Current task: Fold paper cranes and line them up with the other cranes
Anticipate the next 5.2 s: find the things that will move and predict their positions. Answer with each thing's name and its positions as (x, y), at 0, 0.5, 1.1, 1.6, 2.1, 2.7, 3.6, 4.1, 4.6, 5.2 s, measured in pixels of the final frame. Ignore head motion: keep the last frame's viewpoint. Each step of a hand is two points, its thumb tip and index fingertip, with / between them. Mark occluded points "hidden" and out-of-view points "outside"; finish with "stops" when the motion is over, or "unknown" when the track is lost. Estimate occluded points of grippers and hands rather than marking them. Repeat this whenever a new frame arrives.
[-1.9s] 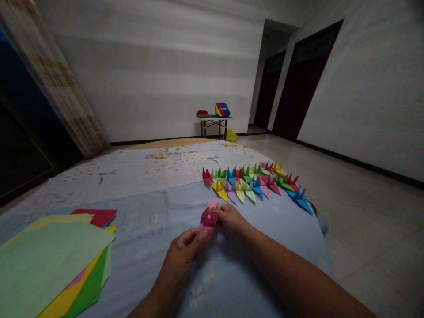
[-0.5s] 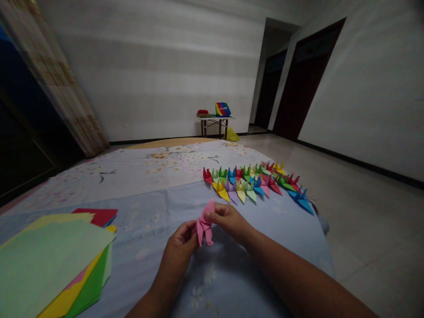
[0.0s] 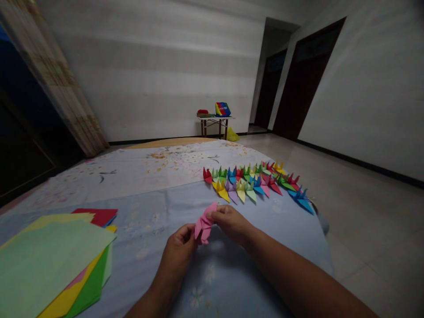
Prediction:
pink paper crane: (205, 223) (204, 223) (203, 223) (201, 224) (202, 223) (207, 221) (203, 215) (267, 209) (275, 211) (291, 198)
left hand: (205, 230)/(205, 230) (205, 227)/(202, 216) (207, 229)/(202, 217) (204, 226)/(196, 214) (205, 227)/(196, 213) (206, 230)/(209, 233) (201, 225)/(204, 223) (212, 232)/(211, 233) stops

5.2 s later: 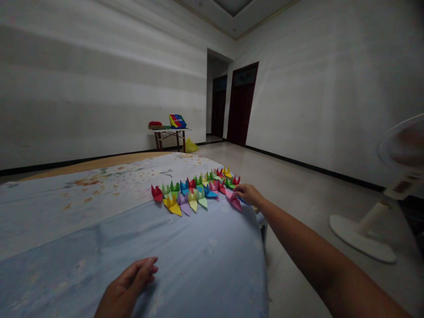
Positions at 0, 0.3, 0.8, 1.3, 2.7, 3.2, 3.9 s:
right hand: (236, 194)/(233, 194) (235, 194)/(232, 193) (223, 200)/(219, 198) (216, 204)/(214, 203) (238, 206)/(236, 204) (241, 209)/(240, 205) (234, 211)/(232, 210)

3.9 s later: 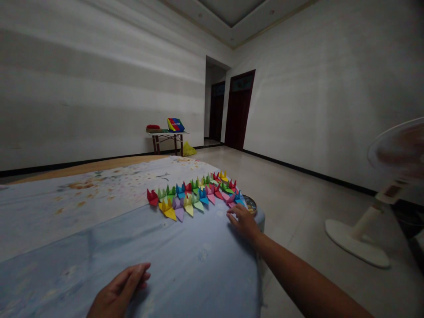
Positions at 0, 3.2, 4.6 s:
bright green paper sheet: hidden outside (136, 278)
right hand: (229, 215)/(227, 215) (156, 257)/(156, 262) (171, 260)/(160, 265)

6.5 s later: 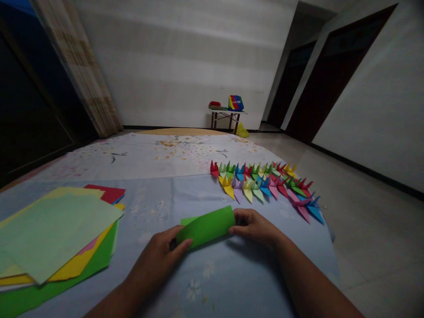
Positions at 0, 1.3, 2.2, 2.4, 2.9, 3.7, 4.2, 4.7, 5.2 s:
left hand: (191, 239)/(193, 237) (192, 241)/(195, 242) (193, 242)/(195, 245) (191, 243)/(193, 243) (191, 243)/(194, 240) (191, 243)/(195, 234) (192, 242)/(196, 234) (186, 243)/(195, 232) (192, 233)/(193, 213)
right hand: (231, 234)/(228, 227) (229, 228)/(226, 207) (227, 226)/(228, 206) (226, 226)/(229, 207) (227, 225)/(231, 207) (217, 230)/(221, 205) (217, 233)/(210, 222) (227, 233)/(226, 234) (227, 235)/(216, 211)

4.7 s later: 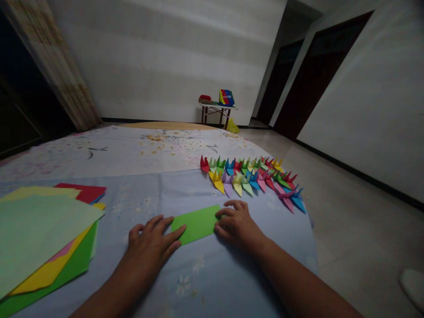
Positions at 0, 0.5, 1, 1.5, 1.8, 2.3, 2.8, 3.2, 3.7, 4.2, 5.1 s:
bright green paper sheet: (195, 224) (195, 224) (191, 226) (192, 227) (191, 216) (190, 214) (189, 212) (188, 214) (188, 218) (183, 219) (187, 220)
left hand: (174, 241)/(184, 230) (181, 230)/(181, 210) (177, 232)/(179, 211) (181, 223)/(174, 207) (173, 219)/(167, 205) (173, 217)/(165, 204) (174, 218)/(172, 214) (174, 218)/(169, 208) (180, 238)/(184, 224) (193, 266)/(186, 233) (181, 268)/(174, 241)
right hand: (216, 228)/(216, 229) (216, 230)/(205, 206) (201, 232)/(199, 211) (204, 224)/(200, 211) (208, 207)/(206, 200) (211, 200)/(214, 206) (212, 198)/(211, 203) (208, 201)/(212, 207) (204, 210)/(207, 212) (188, 228)/(191, 200) (206, 231)/(201, 221)

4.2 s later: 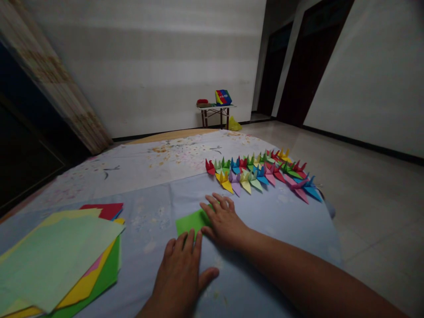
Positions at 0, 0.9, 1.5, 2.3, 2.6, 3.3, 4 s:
bright green paper sheet: (197, 223) (200, 223) (194, 225) (205, 226) (208, 221) (204, 223) (203, 223)
left hand: (212, 267)/(202, 236) (201, 270)/(191, 245) (195, 245)/(200, 239) (193, 250)/(205, 241) (193, 247)/(198, 228) (196, 250)/(202, 232) (196, 245)/(202, 230)
right hand: (203, 231)/(201, 204) (219, 232)/(213, 223) (209, 246)/(204, 245) (216, 233)/(213, 231) (212, 220)/(210, 204) stops

